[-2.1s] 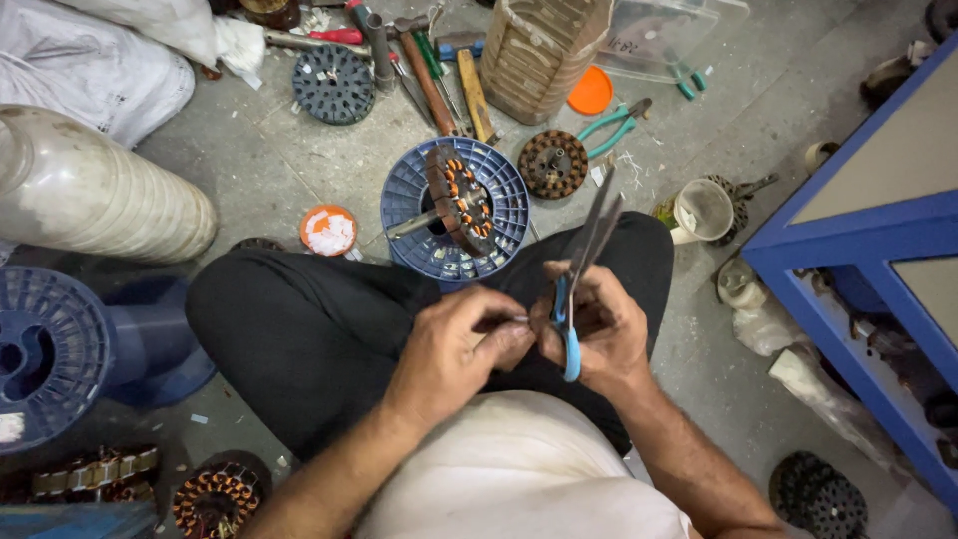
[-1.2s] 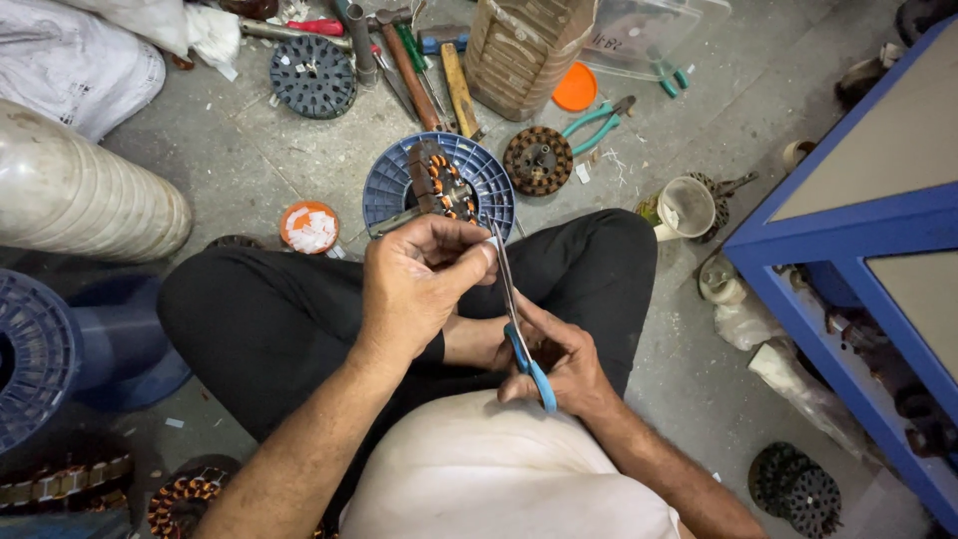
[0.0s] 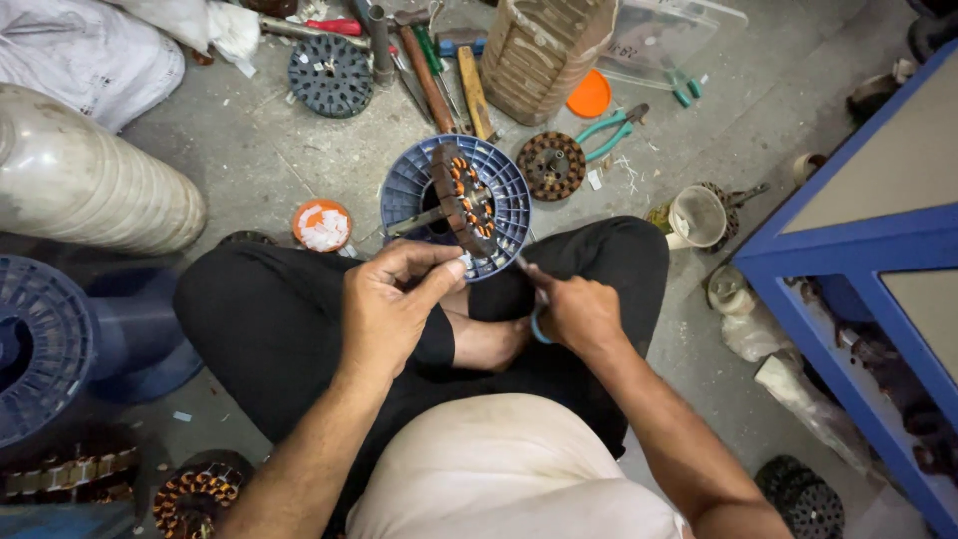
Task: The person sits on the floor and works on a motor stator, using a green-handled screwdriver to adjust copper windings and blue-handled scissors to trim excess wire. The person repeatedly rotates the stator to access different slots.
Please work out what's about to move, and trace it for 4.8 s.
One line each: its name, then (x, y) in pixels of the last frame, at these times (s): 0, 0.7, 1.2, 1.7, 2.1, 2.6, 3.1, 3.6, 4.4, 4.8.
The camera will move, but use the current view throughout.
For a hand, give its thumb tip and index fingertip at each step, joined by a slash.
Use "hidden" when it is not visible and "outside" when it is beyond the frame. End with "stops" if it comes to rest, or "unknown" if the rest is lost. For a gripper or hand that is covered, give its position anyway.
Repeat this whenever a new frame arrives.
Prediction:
small white insulation paper piece: (465, 262) (475, 260) (491, 233) (476, 209) hidden hidden hidden hidden (470, 221) hidden
left hand: (458, 267)/(457, 254) (464, 266)/(465, 254) (463, 238)/(458, 224) (450, 226)/(448, 170) (452, 226)/(448, 173) (454, 227)/(447, 173) (457, 232)/(446, 172) (462, 235)/(449, 169) (450, 232)/(445, 215) (449, 221)/(443, 210)
right hand: (538, 314)/(536, 268) (528, 279)/(526, 256) (506, 247)/(501, 223) (495, 238)/(488, 210) (496, 236)/(484, 210) (494, 234)/(482, 211) (489, 230)/(477, 203) (488, 232)/(478, 207) (487, 228)/(487, 213) (483, 220)/(480, 210)

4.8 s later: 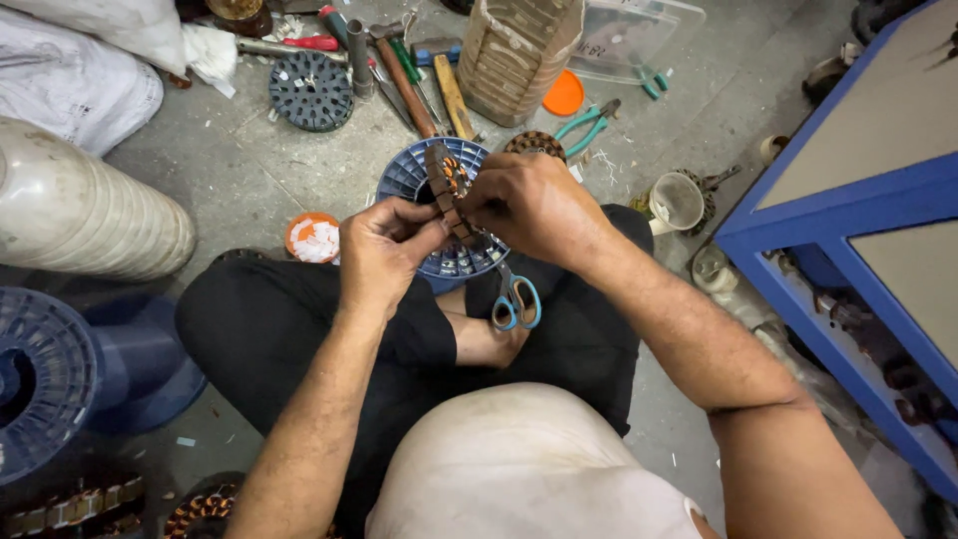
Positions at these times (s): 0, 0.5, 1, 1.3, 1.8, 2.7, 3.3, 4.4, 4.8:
green-handled screwdriver: hidden hidden hidden hidden (546, 174) (543, 247) (570, 246) (550, 240) (528, 230)
left hand: (444, 223)/(438, 212) (449, 220)/(436, 209) (456, 246)/(414, 142) (490, 262)/(435, 130) (471, 254)/(449, 143) (459, 233)/(457, 161) (452, 236)/(455, 160) (453, 235)/(433, 167) (476, 256)/(446, 221)
right hand: (478, 218)/(474, 209) (479, 214)/(478, 191) (537, 218)/(543, 202) (518, 202)/(522, 204) (536, 204)/(547, 187) (490, 228)/(518, 218) (509, 236)/(539, 227) (492, 233)/(517, 217) (478, 220)/(501, 194)

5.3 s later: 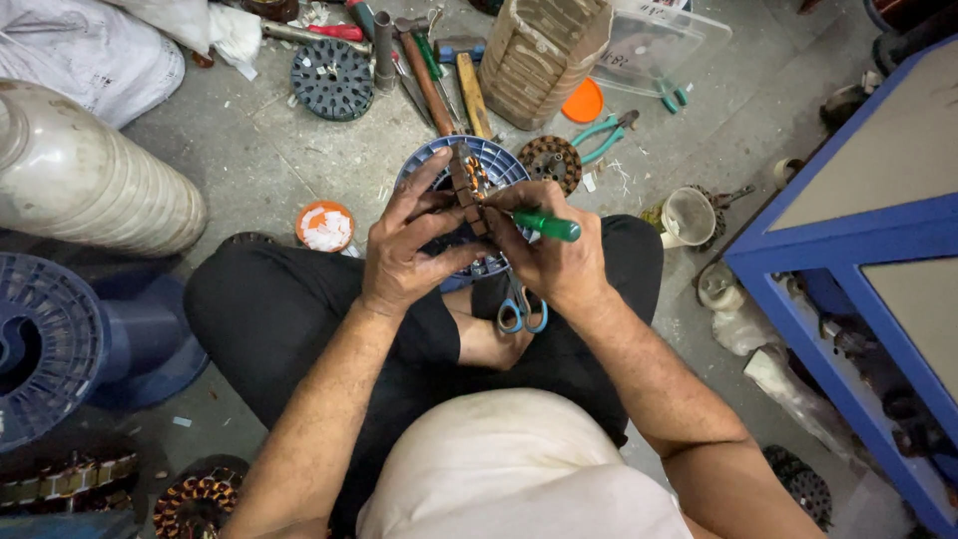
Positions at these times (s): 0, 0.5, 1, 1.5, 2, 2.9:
green-handled screwdriver: (536, 222) (550, 151) (548, 148) (542, 163) (541, 183) hidden
left hand: (485, 254)/(469, 215) (489, 254)/(474, 218) (490, 257)/(473, 221) (493, 253)/(476, 220) (320, 204)/(319, 191) (326, 220)/(323, 199)
right hand: (490, 216)/(512, 192) (499, 197)/(525, 135) (502, 199)/(518, 134) (493, 204)/(517, 167) (552, 230)/(551, 197) (508, 281)/(514, 266)

